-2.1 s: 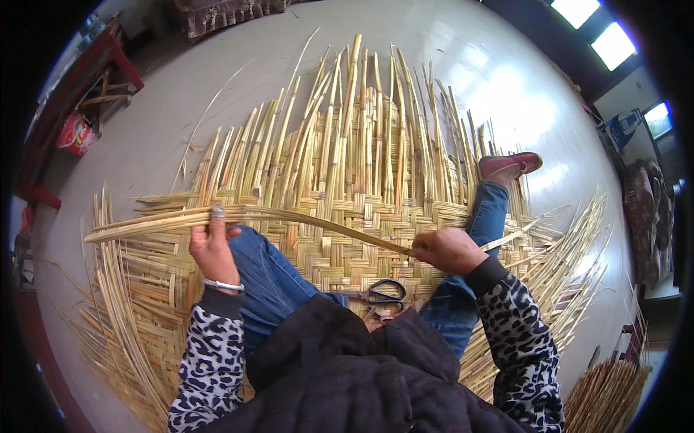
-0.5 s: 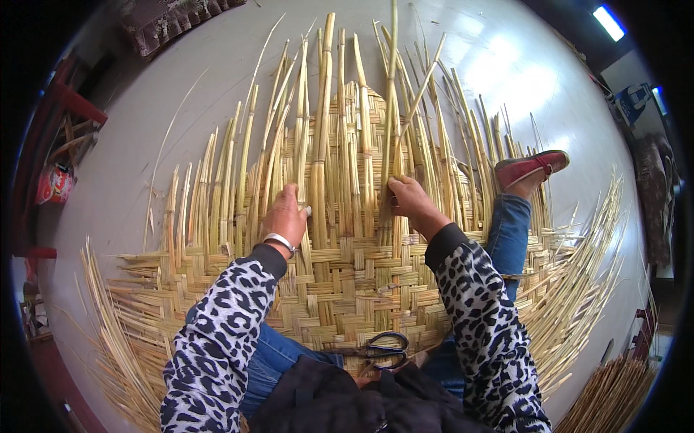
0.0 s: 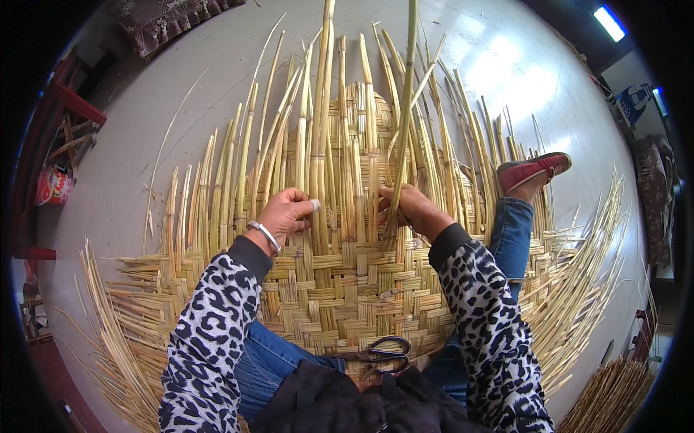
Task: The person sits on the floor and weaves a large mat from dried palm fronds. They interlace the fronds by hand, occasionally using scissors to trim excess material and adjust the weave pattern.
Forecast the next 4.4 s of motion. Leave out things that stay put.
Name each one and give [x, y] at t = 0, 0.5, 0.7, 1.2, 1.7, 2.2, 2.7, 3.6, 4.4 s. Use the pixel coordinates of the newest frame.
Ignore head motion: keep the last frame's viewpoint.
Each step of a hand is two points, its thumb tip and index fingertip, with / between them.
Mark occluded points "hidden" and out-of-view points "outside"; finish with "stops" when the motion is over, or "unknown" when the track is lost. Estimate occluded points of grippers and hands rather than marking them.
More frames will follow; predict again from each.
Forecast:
long flattened frond strip with split ends: hidden hidden hidden hidden [353, 196] [348, 232] [345, 235] [339, 233] [338, 232]
greenish frond strip: [407, 114] [429, 117] [417, 106] [342, 68] [445, 97] [380, 132] stops
wide tan frond strip: [321, 114] [321, 106] [318, 104] [346, 83] [327, 100] [317, 128] stops
narrow tan frond strip: [371, 130] [385, 107] [377, 107] [354, 91] [383, 100] [367, 128] stops
left hand: [315, 201]/[309, 199] [336, 188]/[325, 186] [309, 152]/[335, 168] [337, 160]/[353, 156] [264, 185]/[264, 178] [278, 236]/[278, 232] [252, 233]/[262, 229] [238, 223]/[244, 223] [220, 222]/[229, 224]
right hand: [382, 187]/[375, 200] [387, 175]/[380, 181] [382, 177]/[377, 175] [366, 217]/[357, 215] [395, 206]/[396, 207] [403, 232]/[403, 232] [403, 231]/[401, 227] [412, 225]/[416, 224] [402, 225]/[413, 225]

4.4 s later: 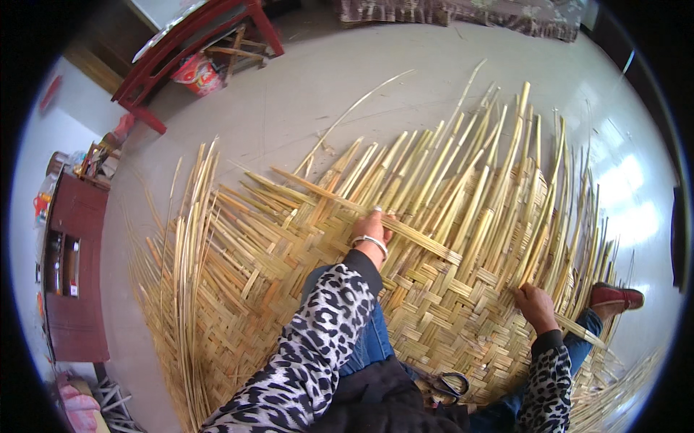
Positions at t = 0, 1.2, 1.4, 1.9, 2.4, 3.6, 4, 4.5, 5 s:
long flattened frond strip with split ends: [472, 271] [446, 261] [441, 257] [451, 254] [468, 259] [461, 262] [456, 259] [456, 261] [447, 262]
tapered pale frond strip: hidden [455, 191] [455, 191] [455, 191] [470, 174] [486, 169] [480, 175] [473, 181] [462, 189]
left hand: [379, 207]/[385, 213] [372, 203]/[384, 215] [390, 199]/[400, 211] [441, 224]/[422, 235] [451, 229]/[446, 226] [450, 249]/[451, 243] [440, 209]/[440, 201] [411, 194]/[414, 208] [386, 219]/[387, 223]
right hand: [517, 291]/[522, 295] [451, 269]/[454, 258] [443, 260]/[450, 258] [444, 256]/[453, 258] [460, 253]/[464, 264] [449, 263]/[452, 252] [449, 264]/[447, 256] [450, 266]/[457, 256] [443, 279]/[445, 263]

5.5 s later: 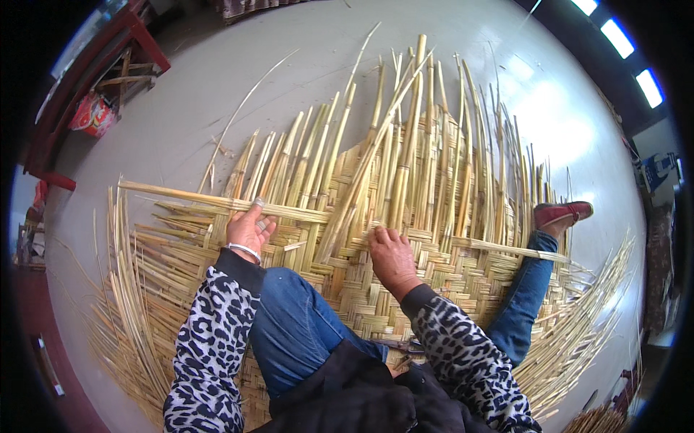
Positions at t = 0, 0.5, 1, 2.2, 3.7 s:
long flattened frond strip with split ends: [363, 224] [353, 223] [364, 224] [364, 223] [341, 220]
yellow-green frond strip: hidden [307, 164] [317, 150] [299, 135] [300, 149]
left hand: [258, 202]/[259, 207] [261, 185]/[270, 182] [319, 172]/[307, 169] [284, 182]/[288, 174] [214, 209]/[218, 203]
right hand: [377, 251]/[372, 234] [312, 220]/[320, 218] [325, 210]/[333, 209] [316, 211]/[323, 208] [268, 217]/[277, 212]

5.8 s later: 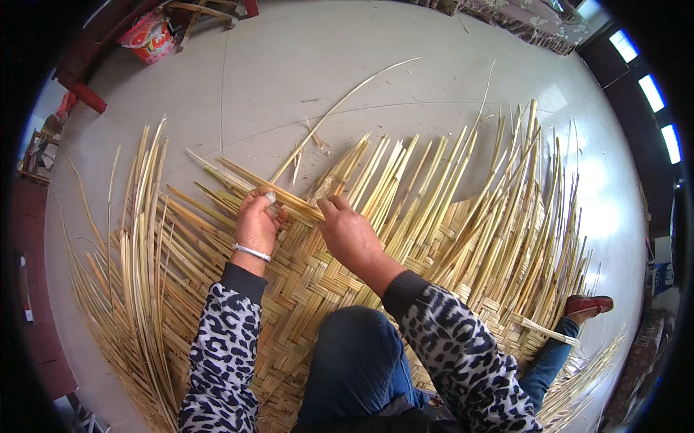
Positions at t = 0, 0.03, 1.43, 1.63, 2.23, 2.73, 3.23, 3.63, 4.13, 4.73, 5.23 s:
left hand: [268, 197]/[267, 190] [267, 198]/[266, 190] [303, 191]/[303, 189] [302, 194]/[303, 185] [307, 206]/[300, 190] [306, 206]/[303, 192] [315, 243]/[312, 210] [315, 239]/[314, 214] [311, 249]/[310, 226] [310, 246]/[312, 223] [322, 228]/[314, 210]
right hand: [323, 222]/[324, 205] [319, 222]/[321, 205] [326, 205]/[334, 207] [321, 206]/[326, 206] [328, 245]/[323, 223] [325, 246]/[322, 221] [344, 263]/[339, 236] [364, 270]/[360, 245] [424, 389]/[422, 377] [419, 383]/[421, 375] [529, 335]/[527, 328]

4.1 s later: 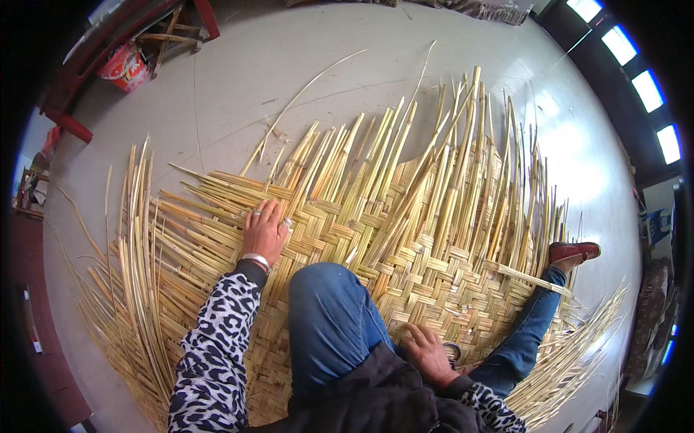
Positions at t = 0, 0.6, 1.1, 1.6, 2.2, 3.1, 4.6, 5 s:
long flattened frond strip with split ends: [374, 224] [374, 224] [374, 224] [443, 245] [429, 235] [421, 235] [429, 236] [429, 236]
left hand: [282, 225]/[279, 205] [281, 223]/[280, 203] [289, 206]/[280, 192] [490, 270]/[498, 252] [487, 272]/[483, 263] [494, 253]/[480, 252] [493, 255]/[483, 250] [488, 253]/[479, 248]
right hand: [409, 347]/[404, 334] [404, 344]/[404, 334] [512, 285]/[510, 280] [553, 280]/[551, 277] [545, 292]/[540, 287] [509, 250]/[508, 250] [495, 249]/[497, 246] [493, 253]/[493, 251]

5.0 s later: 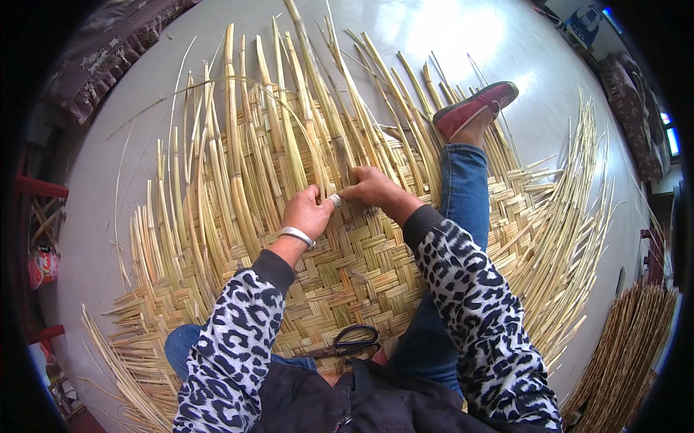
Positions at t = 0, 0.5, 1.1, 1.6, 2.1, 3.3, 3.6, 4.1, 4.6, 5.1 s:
greenish frond strip: hidden hidden hidden hidden hidden [278, 130] [286, 115] [281, 127] [298, 120] [275, 123]
left hand: [331, 201]/[321, 202] [330, 214]/[332, 207] [328, 205]/[331, 190] [336, 241]/[324, 211] [331, 244]/[326, 215] [322, 189]/[308, 186] [323, 189]/[312, 191] [318, 194]/[300, 194] [319, 205]/[305, 200] [323, 210]/[301, 204]
right hand: [340, 196]/[345, 190] [346, 201]/[341, 194] [360, 189]/[357, 180] [367, 199]/[370, 195] [372, 208]/[374, 199] [336, 257]/[330, 247] [338, 257]/[337, 236] [334, 259]/[330, 239] [326, 230]/[336, 229] [331, 243]/[339, 241]

